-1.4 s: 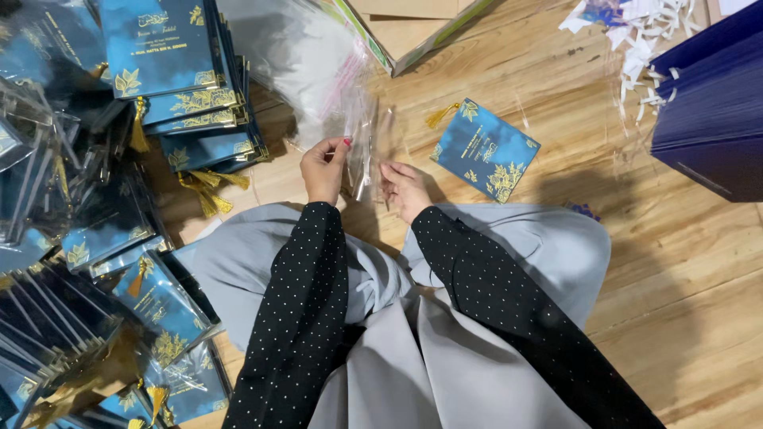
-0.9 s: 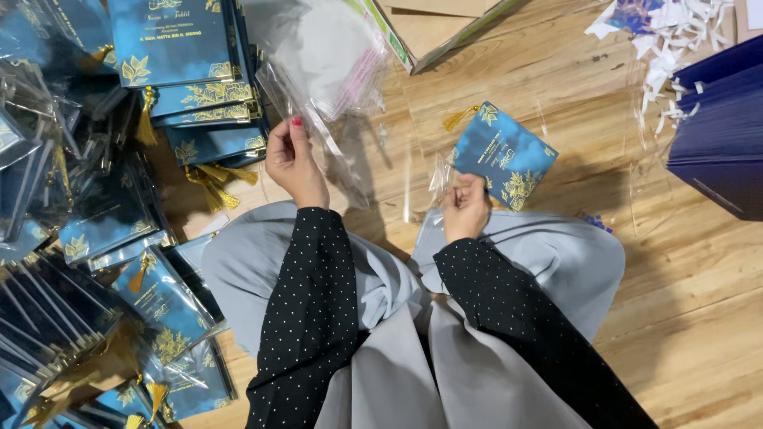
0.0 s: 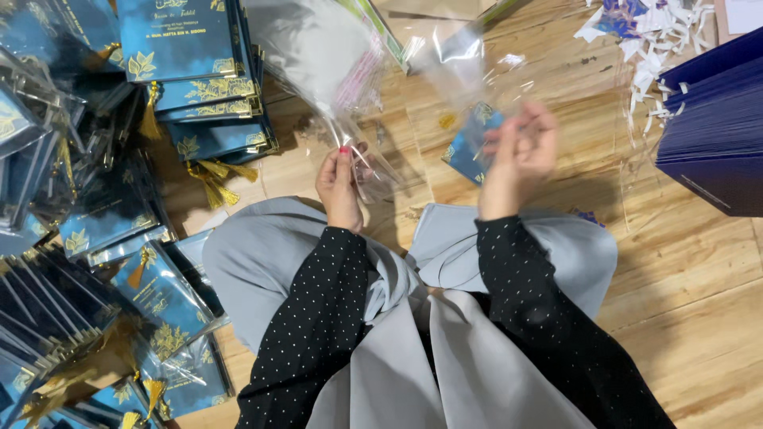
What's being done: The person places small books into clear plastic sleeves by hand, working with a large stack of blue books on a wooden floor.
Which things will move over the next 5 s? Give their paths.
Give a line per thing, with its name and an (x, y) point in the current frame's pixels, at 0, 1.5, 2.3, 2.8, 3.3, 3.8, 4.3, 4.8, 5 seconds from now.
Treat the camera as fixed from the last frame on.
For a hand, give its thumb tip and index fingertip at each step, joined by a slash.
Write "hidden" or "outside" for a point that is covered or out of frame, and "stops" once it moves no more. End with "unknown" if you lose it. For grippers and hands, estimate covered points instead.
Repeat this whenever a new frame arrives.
stack of clear plastic sleeves: (320, 50) (298, 39) (298, 41) (281, 38) outside (308, 82) (288, 66) (322, 75) (322, 75)
clear plastic sleeve: (355, 155) (268, 175) (316, 157) (318, 173) (306, 163) (300, 236) (283, 185) hidden hidden
left hand: (344, 149)/(352, 144) (250, 169)/(269, 156) (286, 155)/(296, 150) (283, 158)/(292, 152) (277, 149)/(290, 143) (212, 211)/(214, 205) (243, 167)/(257, 147) outside (303, 74)/(301, 63)
right hand: (509, 123)/(525, 107) (362, 63)/(360, 43) (318, 57)/(338, 27) (312, 26)/outside outside (313, 166)/(324, 112) (347, 154)/(356, 113) (451, 211)/(459, 183) (449, 199)/(454, 177)

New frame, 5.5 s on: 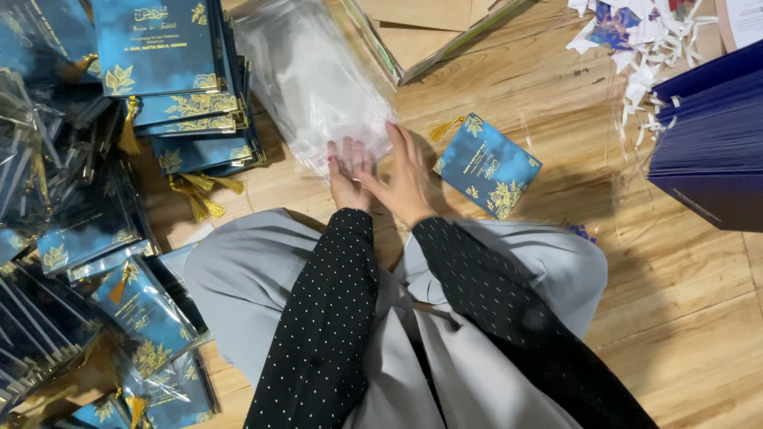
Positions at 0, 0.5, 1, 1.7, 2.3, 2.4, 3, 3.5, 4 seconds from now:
small blue book with gold tassel: (488, 166) (488, 166) (488, 166) (488, 166) (488, 166) (488, 166) (488, 166) (488, 164) (471, 173)
stack of clear plastic sleeves: (316, 86) (311, 87) (312, 87) (318, 87) (325, 104) stops
clear plastic sleeve: hidden hidden hidden (383, 121) (416, 179) (417, 180) (395, 194) (365, 183) (352, 174)
left hand: (332, 157)/(332, 141) (337, 157)/(343, 143) (335, 155)/(345, 143) (301, 132)/(323, 135) (396, 220)/(396, 203) (399, 224)/(392, 200) (417, 231)/(405, 205) (382, 213)/(370, 192) (455, 208)/(444, 193)
right hand: (356, 171)/(387, 121) (366, 158)/(372, 159) (369, 156)/(369, 151) (416, 155)/(407, 159) (431, 221)/(433, 220) (430, 222)/(432, 220) (428, 228)/(432, 226) (486, 183)/(515, 154) (488, 207)/(523, 184)

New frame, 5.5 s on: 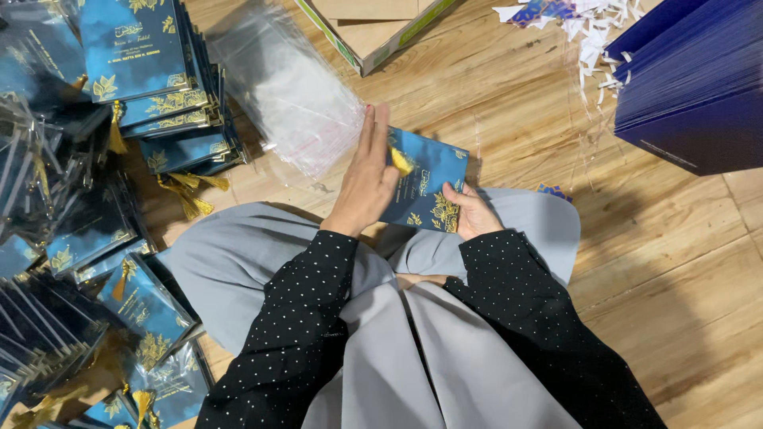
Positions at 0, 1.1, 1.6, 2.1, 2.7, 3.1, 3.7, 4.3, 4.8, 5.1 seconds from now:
small blue book with gold tassel: (420, 181) (424, 186) (440, 191) (436, 190) (452, 175) (444, 179) (442, 180) (432, 190) (417, 209) (419, 201)
clear plastic sleeve: hidden hidden (330, 171) (330, 171) (326, 167) (327, 166) (332, 168) (331, 170) (335, 154) (349, 148)
left hand: (393, 173)/(383, 102) (369, 123)/(379, 118) (373, 194)/(356, 187) (366, 195)/(355, 189) (364, 197)/(353, 189) (354, 191)/(352, 189) (363, 201)/(349, 193) (368, 200)/(345, 170) (348, 175)/(346, 158) (346, 181)/(341, 172)
right hand: (443, 183)/(437, 172) (427, 146)/(435, 143) (436, 150)/(437, 152) (442, 149)/(445, 153) (467, 138)/(471, 144) (459, 144)/(466, 147) (455, 143)/(462, 147) (434, 150)/(437, 143) (400, 170)/(398, 160) (401, 161)/(404, 152)

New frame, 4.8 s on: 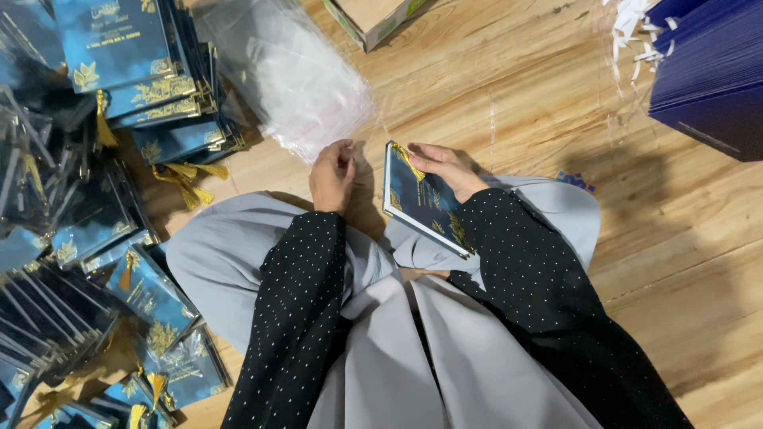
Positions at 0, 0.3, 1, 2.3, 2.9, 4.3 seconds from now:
small blue book with gold tassel: (426, 200) (427, 192) (414, 203) (453, 151) stops
clear plastic sleeve: (340, 137) (352, 128) (359, 122) (369, 132) (373, 149) (369, 156)
left hand: (353, 162)/(350, 143) (352, 166)/(346, 156) (371, 159)/(362, 160) (365, 162)/(361, 170) (402, 196)/(375, 161) (384, 172)/(382, 162)
right hand: (407, 159)/(406, 145) (409, 149)/(412, 137) (395, 169)/(389, 147) (378, 150)/(384, 152) (405, 156)/(404, 153) (376, 193)/(392, 158)

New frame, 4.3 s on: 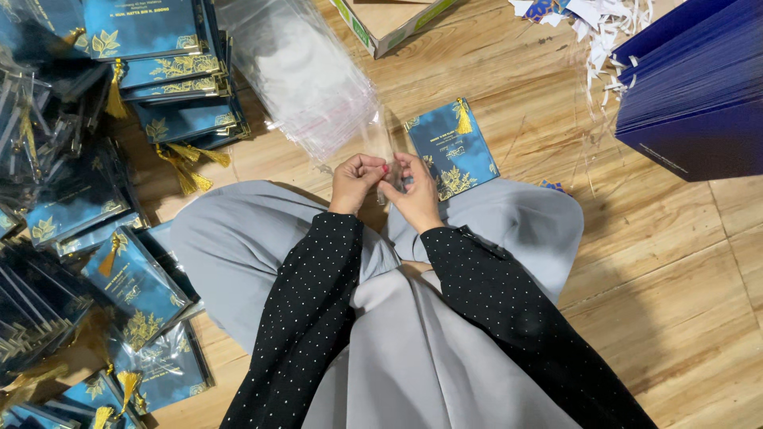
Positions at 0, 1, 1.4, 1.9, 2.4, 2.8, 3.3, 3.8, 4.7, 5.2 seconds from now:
stack of clear plastic sleeves: (304, 74) (304, 74) (304, 74) (304, 74) (290, 56) (282, 47) (279, 45) (280, 48) (289, 49) outside
clear plastic sleeve: (379, 149) (350, 90) (363, 147) (370, 180) (366, 180) (362, 180) (362, 180) (362, 180) (362, 180) (332, 158)
left hand: (386, 169)/(384, 160) (331, 45)/(324, 41) (348, 153)/(346, 156) (378, 197)/(372, 197) (292, 124)/(267, 98) (310, 109)/(276, 72) (305, 104)/(295, 104) (325, 112)/(301, 101) (330, 126)/(302, 102) (348, 187)/(332, 144)
right hand: (380, 186)/(396, 155) (402, 103)/(401, 75) (451, 148)/(463, 131) (440, 144)/(449, 126) (324, 94)/(342, 77) (321, 77)/(319, 77) (330, 62)/(326, 75) (353, 66)/(359, 67) (316, 62)/(330, 49) outside

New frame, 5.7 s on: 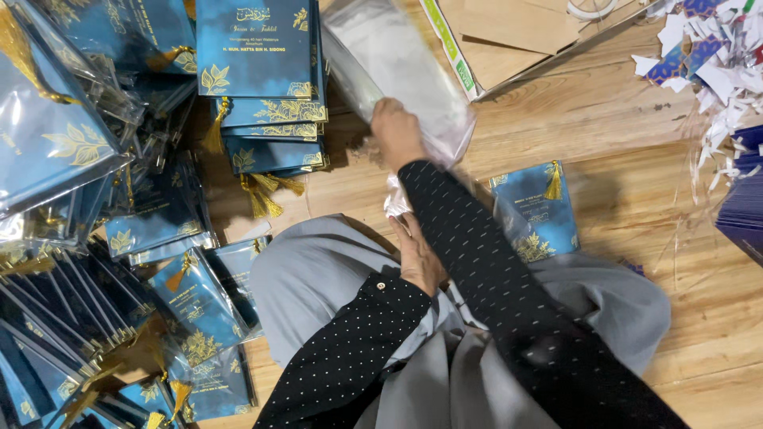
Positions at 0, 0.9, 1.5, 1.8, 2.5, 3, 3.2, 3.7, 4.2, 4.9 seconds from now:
small blue book with gold tassel: (535, 211) (535, 211) (535, 211) (535, 211) (535, 211) (535, 211) (535, 211) (535, 211) (536, 212) (513, 203)
stack of clear plastic sleeves: (399, 77) (409, 100) stops
clear plastic sleeve: (399, 200) (475, 254) (553, 260) (552, 282) (504, 259) (432, 241) (439, 246) (444, 246) (459, 266) (472, 242)
clear plastic sleeve: hidden hidden (485, 237) (415, 203) (402, 130) hidden hidden hidden hidden hidden
left hand: (429, 255)/(419, 230) (416, 244)/(400, 214) (456, 187)/(469, 209) (375, 168)/(438, 168) (486, 250)/(475, 216) (459, 228)/(460, 230) (453, 225)/(451, 231) (462, 244)/(463, 236) (444, 218)/(448, 215) (478, 240)/(514, 211)
right hand: (376, 128)/(384, 105) (515, 234)/(525, 233) (554, 236)/(547, 227) (532, 224)/(531, 216) (489, 221)/(485, 219) (483, 227)/(479, 225) (484, 229)/(482, 224) (470, 234)/(473, 229) (544, 206)/(552, 202) (546, 190)/(561, 181)

